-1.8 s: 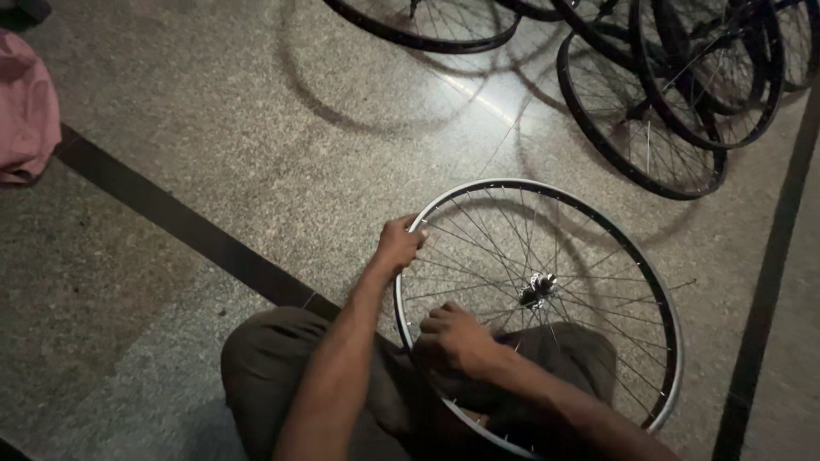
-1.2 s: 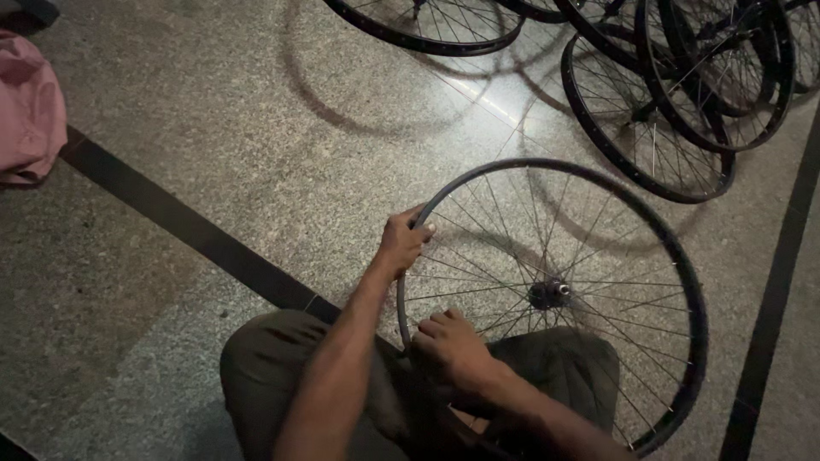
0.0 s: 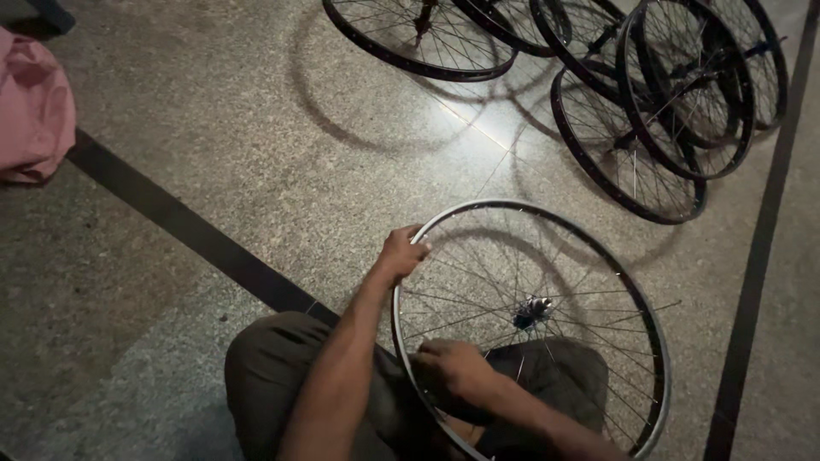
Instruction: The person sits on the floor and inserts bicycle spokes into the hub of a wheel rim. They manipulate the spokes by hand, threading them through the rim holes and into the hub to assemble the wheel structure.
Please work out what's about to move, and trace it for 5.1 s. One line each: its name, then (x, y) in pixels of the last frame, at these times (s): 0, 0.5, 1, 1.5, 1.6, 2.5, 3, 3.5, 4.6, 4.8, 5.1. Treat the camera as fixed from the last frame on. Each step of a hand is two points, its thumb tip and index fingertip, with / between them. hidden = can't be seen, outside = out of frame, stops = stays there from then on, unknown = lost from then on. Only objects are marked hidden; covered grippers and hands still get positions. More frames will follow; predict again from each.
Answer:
black spoked bicycle wheel: (533, 312) (536, 309) (535, 301) (533, 299) (531, 300) (538, 289) (537, 291) (535, 287) (537, 283) (540, 288) (540, 289)
left hand: (432, 244)/(429, 224) (430, 240)/(427, 221) (430, 236)/(426, 220) (420, 220)/(425, 220) (422, 222)/(426, 222) (417, 226)/(422, 225) (419, 221)/(423, 223) (419, 214)/(424, 219) (428, 198)/(433, 204) (435, 209)/(434, 210) (435, 216)/(434, 214)
right hand: (425, 375)/(415, 361) (417, 374)/(420, 360) (423, 365)/(421, 353) (431, 338)/(425, 326) (439, 330)/(431, 318) (425, 348)/(426, 336) (425, 349)/(428, 338) (430, 354)/(423, 342) (462, 304)/(456, 295) (446, 345)/(431, 330) (432, 346)/(431, 339)

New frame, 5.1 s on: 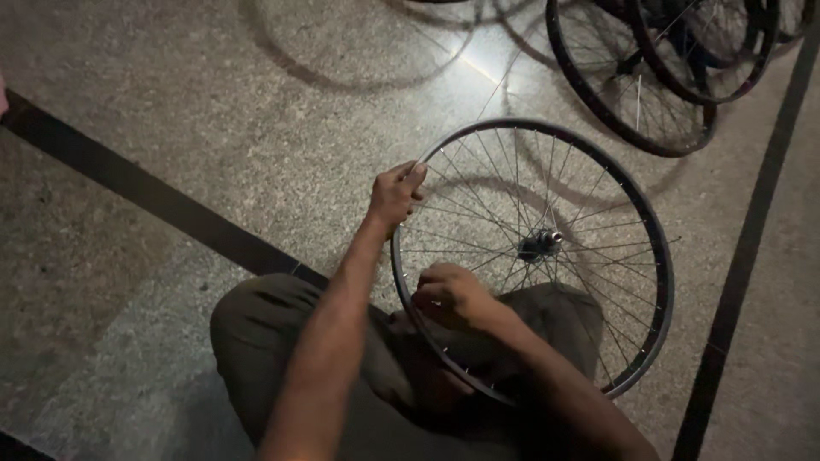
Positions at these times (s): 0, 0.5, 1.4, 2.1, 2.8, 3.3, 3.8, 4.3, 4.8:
black spoked bicycle wheel: (538, 245) (543, 252) (544, 250) (553, 236) (552, 230) (540, 210) (534, 210) stops
left hand: (423, 167)/(423, 164) (427, 174)/(424, 172) (423, 190)/(422, 182) (415, 200)/(417, 206) (425, 187)/(416, 168) (426, 211)/(419, 182) (419, 215)/(416, 214) (413, 222)/(412, 220) (411, 220)/(407, 216)
right hand: (423, 308)/(421, 301) (425, 318)/(422, 307) (422, 287)/(414, 280) (422, 252)/(424, 241) (428, 271)/(428, 262) (445, 247)/(438, 239) (425, 262)/(426, 255) (427, 271)/(427, 266) (428, 271)/(425, 265)

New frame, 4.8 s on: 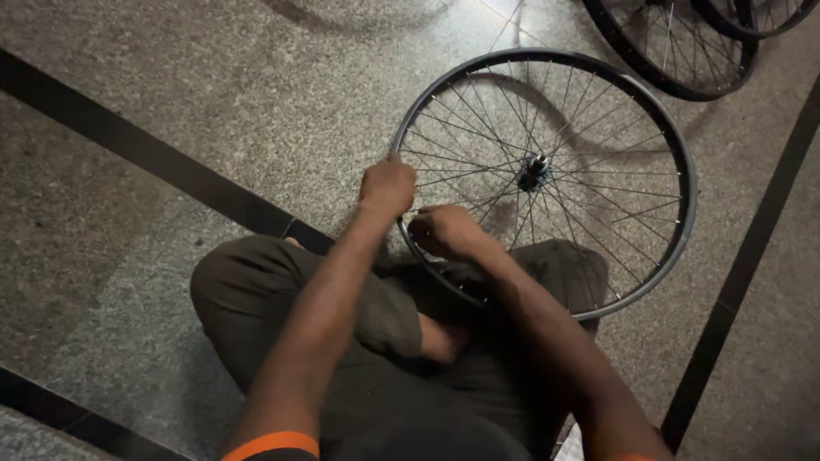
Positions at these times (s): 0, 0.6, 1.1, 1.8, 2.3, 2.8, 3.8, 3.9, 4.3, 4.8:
black spoked bicycle wheel: (533, 173) (529, 173) (529, 171) (532, 184) (525, 187) (505, 166) (483, 137) (482, 136) (480, 130) (483, 127)
left hand: (402, 182)/(399, 179) (401, 214)/(396, 204) (407, 219)/(396, 209) (407, 220)/(400, 214) (407, 230)/(398, 222) (393, 219)/(387, 215) (369, 213)/(371, 206) (368, 216)/(369, 208) (374, 214)/(372, 206) (366, 167)/(364, 160)
right hand: (419, 238)/(416, 232) (415, 235)/(404, 225) (417, 237)/(404, 229) (416, 247)/(403, 237) (417, 258)/(402, 247) (415, 236)/(422, 230) (399, 234)/(396, 223) (392, 237)/(392, 222) (398, 238)/(389, 231) (396, 224)/(388, 216)

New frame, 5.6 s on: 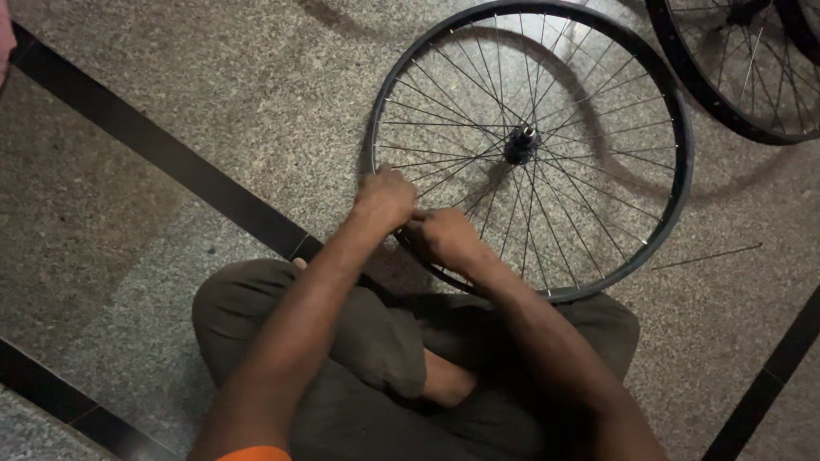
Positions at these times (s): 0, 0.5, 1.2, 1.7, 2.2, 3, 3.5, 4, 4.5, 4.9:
black spoked bicycle wheel: (521, 145) (518, 139) (521, 136) (517, 134) (519, 132) (542, 165) (551, 187) (555, 184) stops
left hand: (407, 208)/(398, 199) (403, 204)/(396, 203) (373, 155)/(370, 147) (389, 178)/(383, 173) (388, 171)/(387, 171) (401, 148)/(388, 143) (397, 141)/(403, 140) (393, 145)/(396, 134) (387, 144)/(398, 135) (394, 147)/(406, 141)
right hand: (410, 237)/(399, 228) (421, 239)/(398, 227) (413, 220)/(405, 207) (412, 230)/(393, 217) (408, 237)/(399, 227) (406, 226)/(403, 214) (415, 223)/(413, 221) (415, 227)/(416, 223) (422, 210)/(409, 201) (416, 198)/(414, 183)

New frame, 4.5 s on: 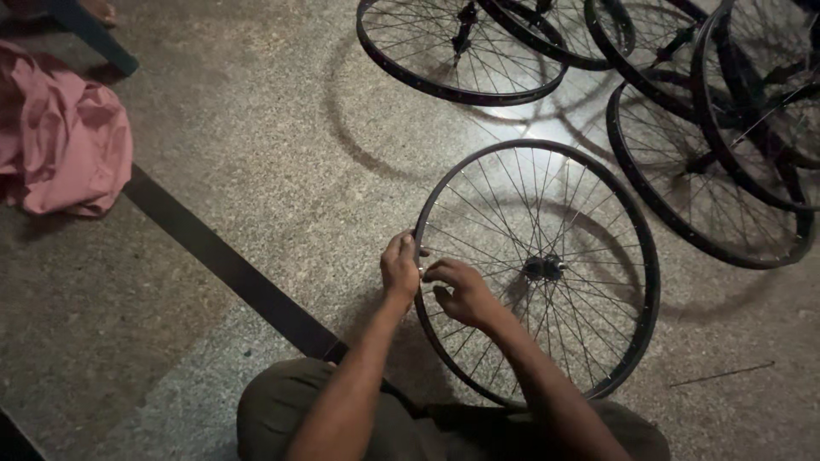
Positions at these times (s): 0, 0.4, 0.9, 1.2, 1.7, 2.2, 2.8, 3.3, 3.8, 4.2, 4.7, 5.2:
right hand: (436, 290)/(426, 281) (431, 279)/(430, 267) (428, 278)/(429, 274) (429, 301)/(423, 290) (431, 304)/(434, 300) (429, 303)/(427, 296) (427, 287)/(420, 271) (425, 295)/(429, 289) (428, 300)/(426, 294) (427, 279)/(421, 264) (425, 275)/(429, 268) (431, 299)/(424, 285)

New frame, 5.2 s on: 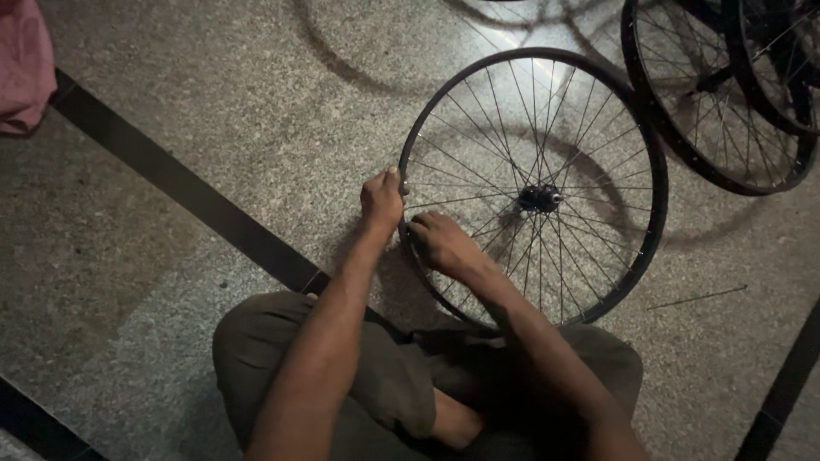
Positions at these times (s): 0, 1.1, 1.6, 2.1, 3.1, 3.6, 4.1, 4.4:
black spoked bicycle wheel: (538, 199) (538, 198) (539, 196) (539, 198) (522, 196) (527, 190) (525, 192) (528, 185)
left hand: (393, 168)/(402, 185) (406, 208)/(398, 189) (405, 201)/(392, 189) (406, 199)/(392, 187) (403, 217)/(400, 217) (415, 236)/(408, 234) (456, 281)/(454, 279) (450, 283)/(454, 273)
right hand: (416, 245)/(407, 230) (423, 223)/(417, 214) (417, 231)/(411, 223) (412, 232)/(411, 223) (415, 258)/(406, 246) (424, 275)/(418, 259) (453, 294)/(453, 284) (468, 293)/(462, 288)

